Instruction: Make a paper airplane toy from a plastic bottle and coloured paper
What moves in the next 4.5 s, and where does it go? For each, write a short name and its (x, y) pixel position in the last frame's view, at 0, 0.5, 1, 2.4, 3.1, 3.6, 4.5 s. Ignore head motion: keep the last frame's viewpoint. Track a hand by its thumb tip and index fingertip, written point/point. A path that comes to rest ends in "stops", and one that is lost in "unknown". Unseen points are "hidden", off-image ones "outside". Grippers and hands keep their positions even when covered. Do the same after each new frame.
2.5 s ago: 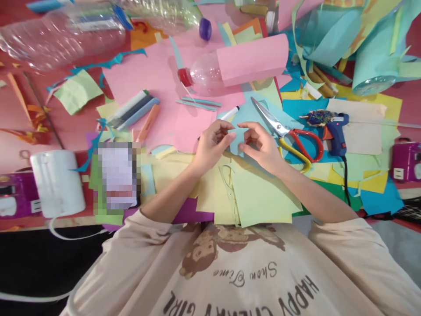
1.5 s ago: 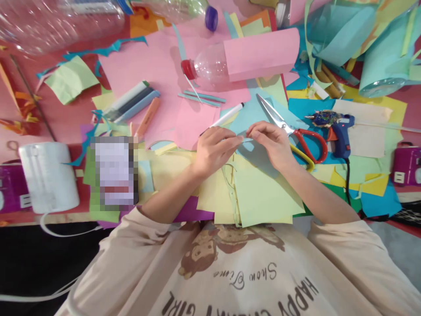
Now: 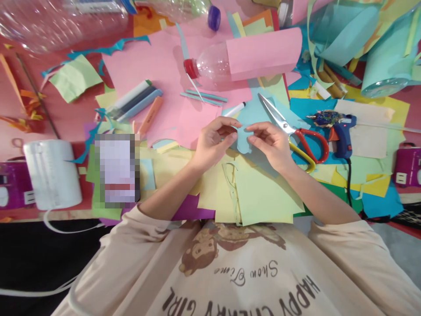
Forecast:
left hand: (240, 135)/(239, 128) (241, 138)/(240, 128) (240, 137)/(239, 130) (242, 135)/(234, 136) (242, 133)/(231, 133) (241, 132)/(233, 138) (248, 135)/(232, 145)
right hand: (247, 138)/(245, 131) (249, 136)/(248, 130) (248, 137)/(248, 124) (238, 144)/(250, 151) (237, 146)/(250, 153) (244, 138)/(253, 142) (245, 137)/(255, 143)

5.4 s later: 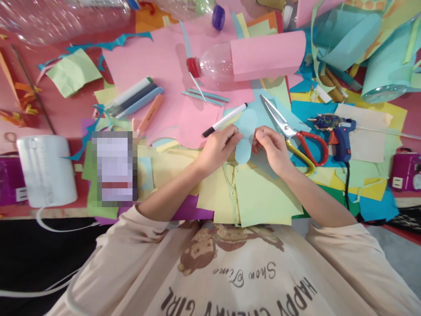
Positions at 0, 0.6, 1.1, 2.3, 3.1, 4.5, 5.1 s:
left hand: (243, 134)/(232, 144) (246, 136)/(229, 145) (242, 132)/(234, 145) (251, 144)/(239, 139) (245, 137)/(231, 147) (242, 137)/(244, 134) (245, 139)/(238, 134)
right hand: (254, 132)/(255, 145) (247, 139)/(255, 149) (249, 137)/(257, 147) (249, 145)/(249, 143) (248, 143)/(255, 148) (246, 142)/(259, 152) (246, 144)/(256, 135)

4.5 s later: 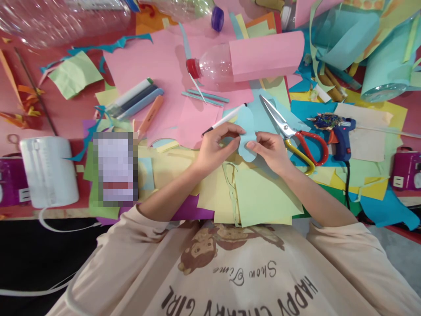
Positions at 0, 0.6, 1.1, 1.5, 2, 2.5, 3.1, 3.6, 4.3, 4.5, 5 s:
light blue rounded paper cutout: (247, 136) (246, 140) (249, 139) (248, 143) (249, 144) (249, 144) (243, 138) (246, 136) (247, 138) (246, 140) (247, 143)
left hand: (241, 137)/(243, 134) (245, 138)/(237, 134) (252, 140)/(232, 149) (253, 146)/(232, 151) (252, 145)/(231, 151) (253, 143)/(232, 151) (247, 136)/(230, 149) (244, 133)/(234, 146) (245, 137)/(232, 148) (248, 140)/(232, 148) (243, 143)/(233, 150)
right hand: (246, 142)/(259, 152) (246, 144)/(256, 134) (251, 139)/(259, 128) (253, 133)/(263, 144) (255, 132)/(264, 146) (255, 131)/(264, 146) (245, 140)/(252, 146) (248, 138)/(258, 146) (248, 139)/(256, 145) (248, 142)/(255, 147) (245, 144)/(254, 147)

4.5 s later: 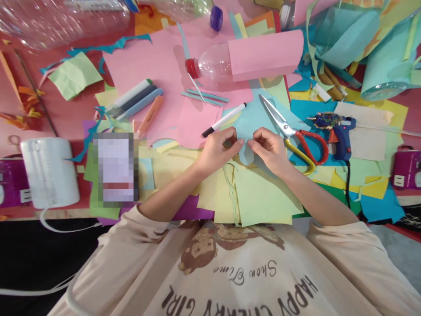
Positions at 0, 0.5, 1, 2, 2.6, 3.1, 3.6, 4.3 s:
left hand: (247, 139)/(231, 148) (242, 142)/(233, 149) (243, 141)/(232, 147) (240, 143)/(246, 146) (246, 142)/(241, 145) (241, 137)/(240, 132) (235, 134)/(233, 124) (238, 133)/(231, 125)

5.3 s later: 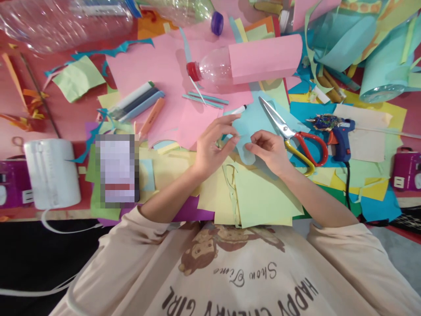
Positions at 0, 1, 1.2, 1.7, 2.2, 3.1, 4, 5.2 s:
left hand: (237, 139)/(240, 136) (247, 149)/(252, 143) (247, 148)/(251, 142) (239, 142)/(240, 120) (244, 140)/(236, 143) (241, 141)/(236, 145) (241, 138)/(235, 144) (245, 141)/(241, 143)
right hand: (242, 146)/(252, 147) (249, 142)/(251, 143) (248, 141)/(250, 144) (248, 139)/(252, 144) (248, 140)/(252, 144) (249, 141)/(255, 145) (248, 138)/(253, 143) (245, 142)/(250, 145)

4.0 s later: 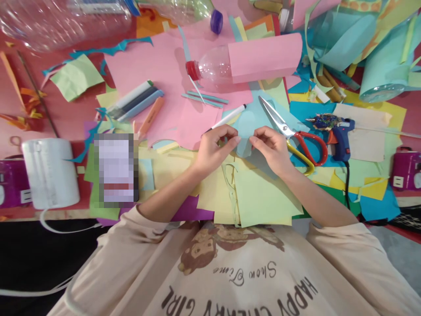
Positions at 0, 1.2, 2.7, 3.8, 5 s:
light blue rounded paper cutout: (245, 136) (245, 143) (249, 151) (241, 150) (241, 147)
left hand: (240, 137)/(235, 143) (245, 140)/(240, 143) (239, 145)/(251, 146) (234, 144)/(244, 143) (241, 143)/(240, 142)
right hand: (248, 137)/(253, 142) (244, 142)/(250, 144) (247, 145)/(251, 146) (242, 144)/(245, 144) (243, 144)/(244, 145)

